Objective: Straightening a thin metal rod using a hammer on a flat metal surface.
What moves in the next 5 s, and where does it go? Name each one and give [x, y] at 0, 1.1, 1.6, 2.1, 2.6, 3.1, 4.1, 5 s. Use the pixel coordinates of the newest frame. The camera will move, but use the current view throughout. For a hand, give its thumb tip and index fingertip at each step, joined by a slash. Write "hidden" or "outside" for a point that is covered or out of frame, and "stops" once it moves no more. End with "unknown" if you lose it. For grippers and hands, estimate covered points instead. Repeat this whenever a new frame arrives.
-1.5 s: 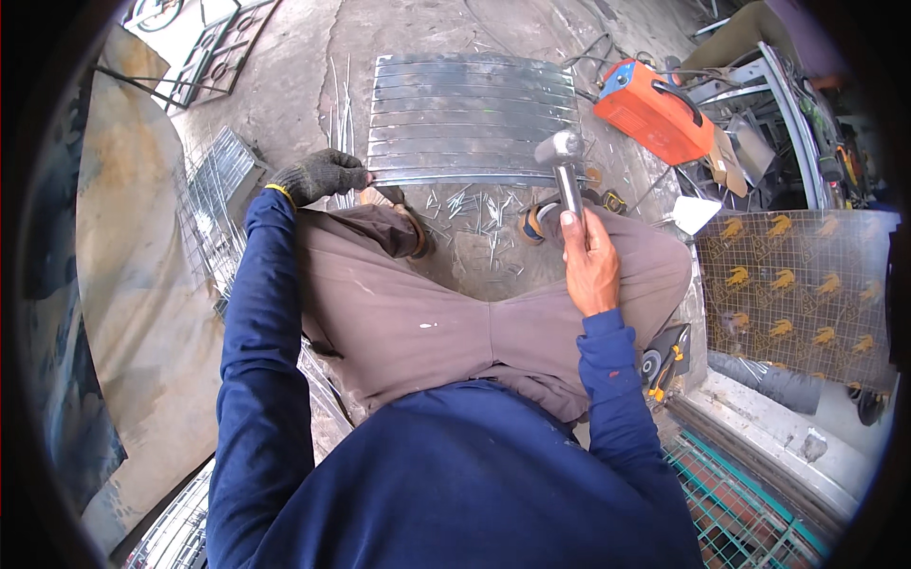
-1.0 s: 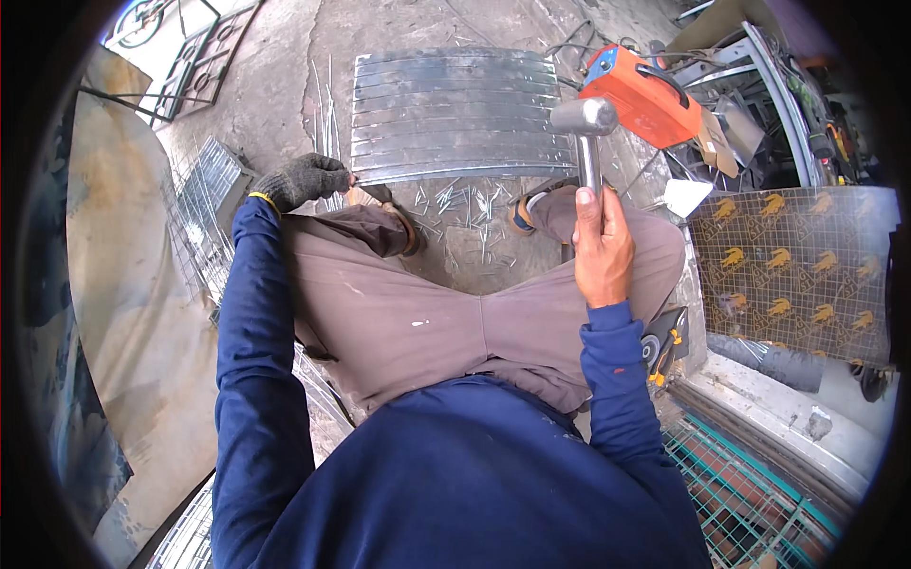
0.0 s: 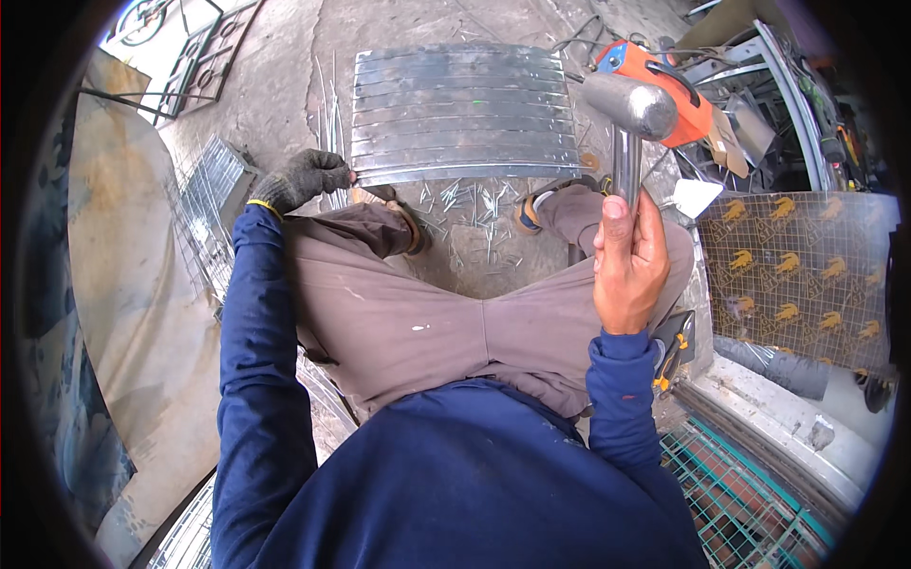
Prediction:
steel hammer: [626, 168] [588, 186] [606, 188] [569, 188] [549, 200] [546, 189] [537, 190] [534, 189]
thin metal rod: [467, 164] [467, 165] [467, 169] [466, 170] [456, 182] [413, 41] [339, 47] outside
left hand: [353, 180]/[344, 187] [353, 184]/[349, 188] [350, 185]/[346, 189] [350, 185]/[344, 191] [347, 190]/[343, 195] [388, 142]/[382, 97] [197, 27]/[238, 1] [453, 136]/[440, 133]
right hand: [614, 200]/[611, 187] [579, 211]/[576, 214] [597, 212]/[590, 211] [563, 216]/[567, 211] [550, 227]/[551, 223] [545, 215]/[547, 218] [540, 218]/[537, 225] [537, 217]/[535, 224]

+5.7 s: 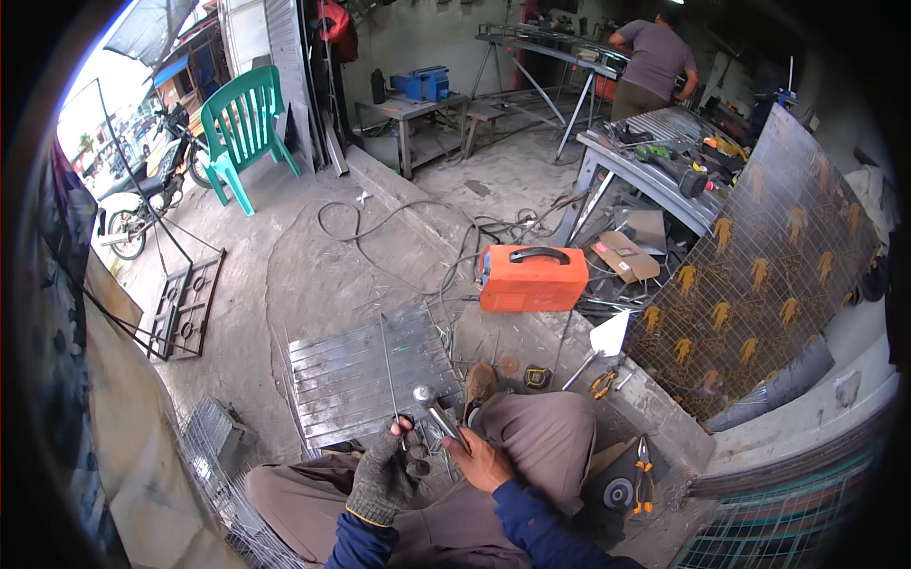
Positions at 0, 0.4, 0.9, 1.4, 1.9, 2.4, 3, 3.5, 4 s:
thin metal rod: [389, 367] [388, 384] [408, 378] [410, 376] [411, 377] [412, 376] [416, 377] stops
left hand: [393, 432]/[406, 425] [415, 452]/[431, 430] [417, 449]/[434, 446] [416, 451]/[437, 452] [417, 452]/[438, 451] [422, 459]/[442, 439] [421, 455]/[437, 460] [424, 460]/[439, 444] [435, 465]/[449, 453]

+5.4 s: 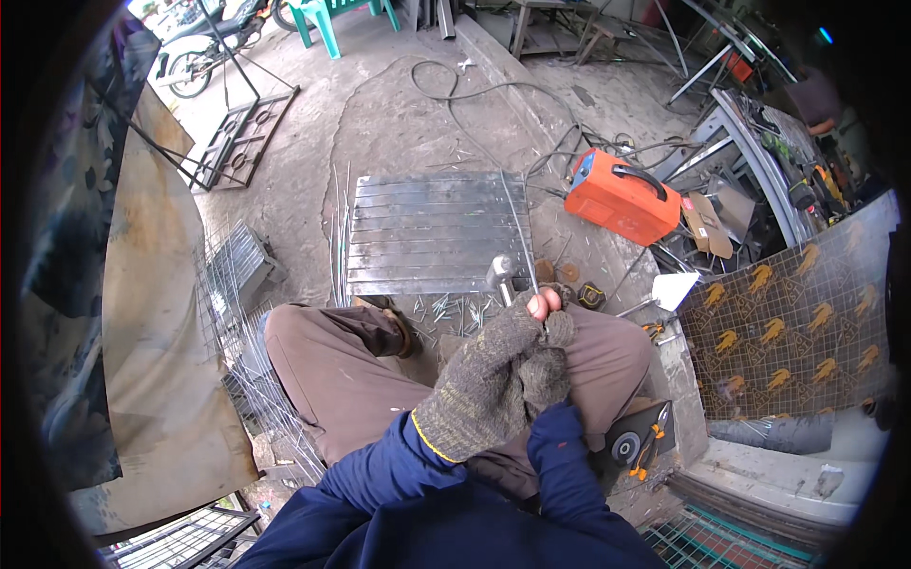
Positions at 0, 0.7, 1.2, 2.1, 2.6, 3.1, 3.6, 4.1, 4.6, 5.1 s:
thin metal rod: [520, 235] [519, 250] [387, 230] [440, 265] stops
left hand: [526, 307]/[552, 302] [515, 339]/[523, 335] [347, 328]/[357, 305] [342, 293]/[337, 275] [341, 278]/[334, 289] stops
right hand: [510, 337]/[511, 318] [501, 333]/[503, 327] [495, 323]/[501, 326] stops

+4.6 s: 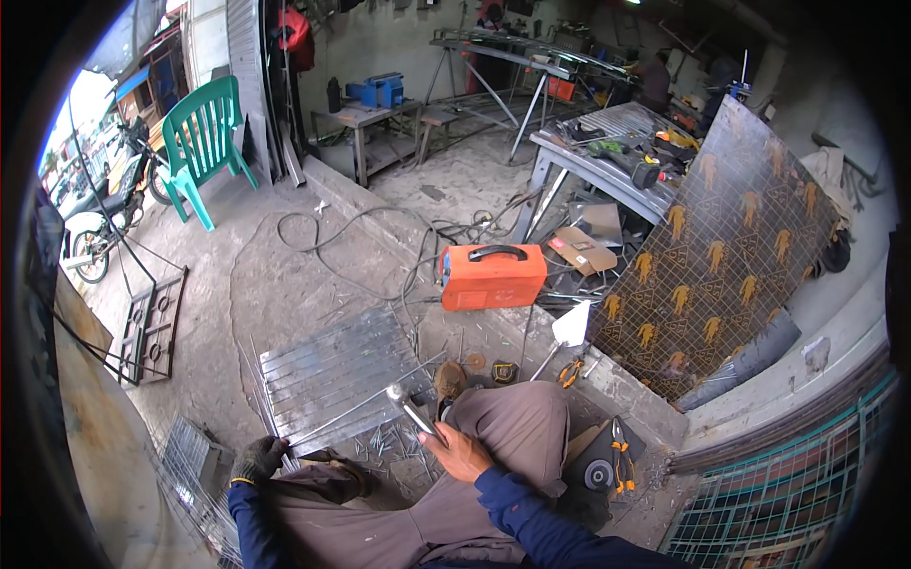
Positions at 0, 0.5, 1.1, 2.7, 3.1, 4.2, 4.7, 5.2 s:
steel hammer: [417, 417] [416, 417] [416, 416] [416, 416] [418, 416] [419, 415] [419, 413] [449, 411]
right hand: [423, 435]/[435, 440] [422, 435]/[434, 439] [422, 435]/[434, 439] [422, 435]/[435, 440] [422, 435]/[435, 440] [424, 435]/[436, 438] [425, 434]/[438, 438] [454, 427]/[451, 433]

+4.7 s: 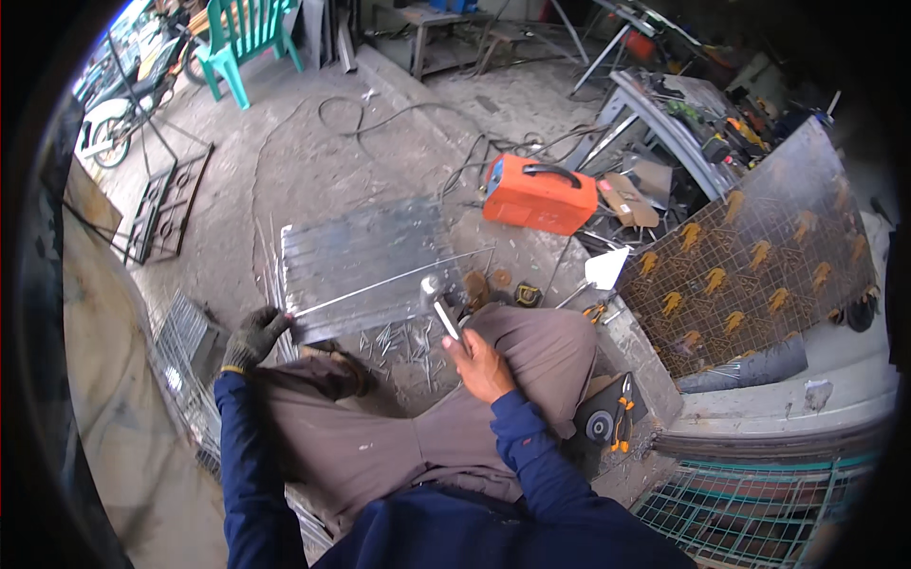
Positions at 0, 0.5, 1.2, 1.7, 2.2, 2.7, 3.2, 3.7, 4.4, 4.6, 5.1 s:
steel hammer: [446, 317] [480, 322] [480, 321] [473, 310] [475, 308] [459, 315] [450, 320] [485, 316] [462, 308] [455, 313] [467, 320]
thin metal rod: [390, 279] [384, 314] [380, 310] [377, 315] [378, 317] [381, 313] stops
left hand: [291, 315]/[284, 324] [296, 335]/[292, 343] [286, 331]/[281, 340] [285, 339]/[279, 347] [288, 341]/[279, 348] [289, 338]/[282, 345] stops
right hand: [449, 341]/[458, 349] [482, 340]/[475, 346] [481, 339]/[474, 338] [463, 342]/[467, 331] [468, 335]/[466, 334] [452, 343]/[459, 343] [453, 340]/[462, 344] [480, 343]/[476, 344] [449, 334]/[462, 345] [449, 339]/[462, 346] [465, 344]/[475, 355]

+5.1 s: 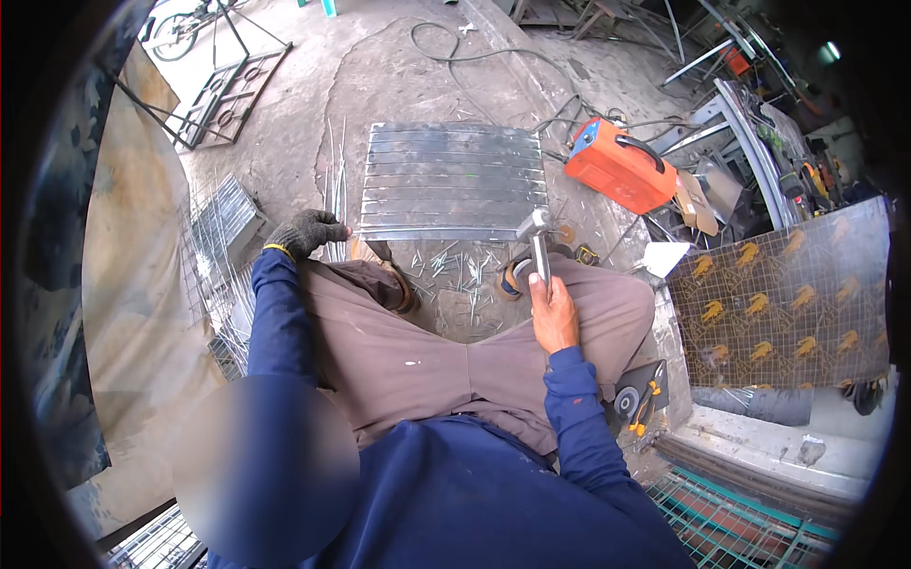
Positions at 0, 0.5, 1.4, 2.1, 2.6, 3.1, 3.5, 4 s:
steel hammer: [541, 257] [547, 243] [540, 243] [553, 250] [547, 248] [570, 239] [553, 247] [573, 237]
thin metal rod: [455, 229] [451, 235] [454, 231] [448, 235] [446, 237] [438, 234] stops
left hand: [350, 235]/[338, 235] [346, 237]/[335, 242] [347, 234]/[336, 242] [340, 235]/[330, 241] [339, 236]/[330, 244] [328, 238]/[318, 247] stops
right hand: [535, 279]/[538, 295] [537, 264]/[539, 275] [526, 270]/[532, 275] [540, 271]/[545, 282] [537, 271]/[541, 277] [559, 263]/[553, 276] [540, 267]/[547, 275] [562, 256]/[560, 269]

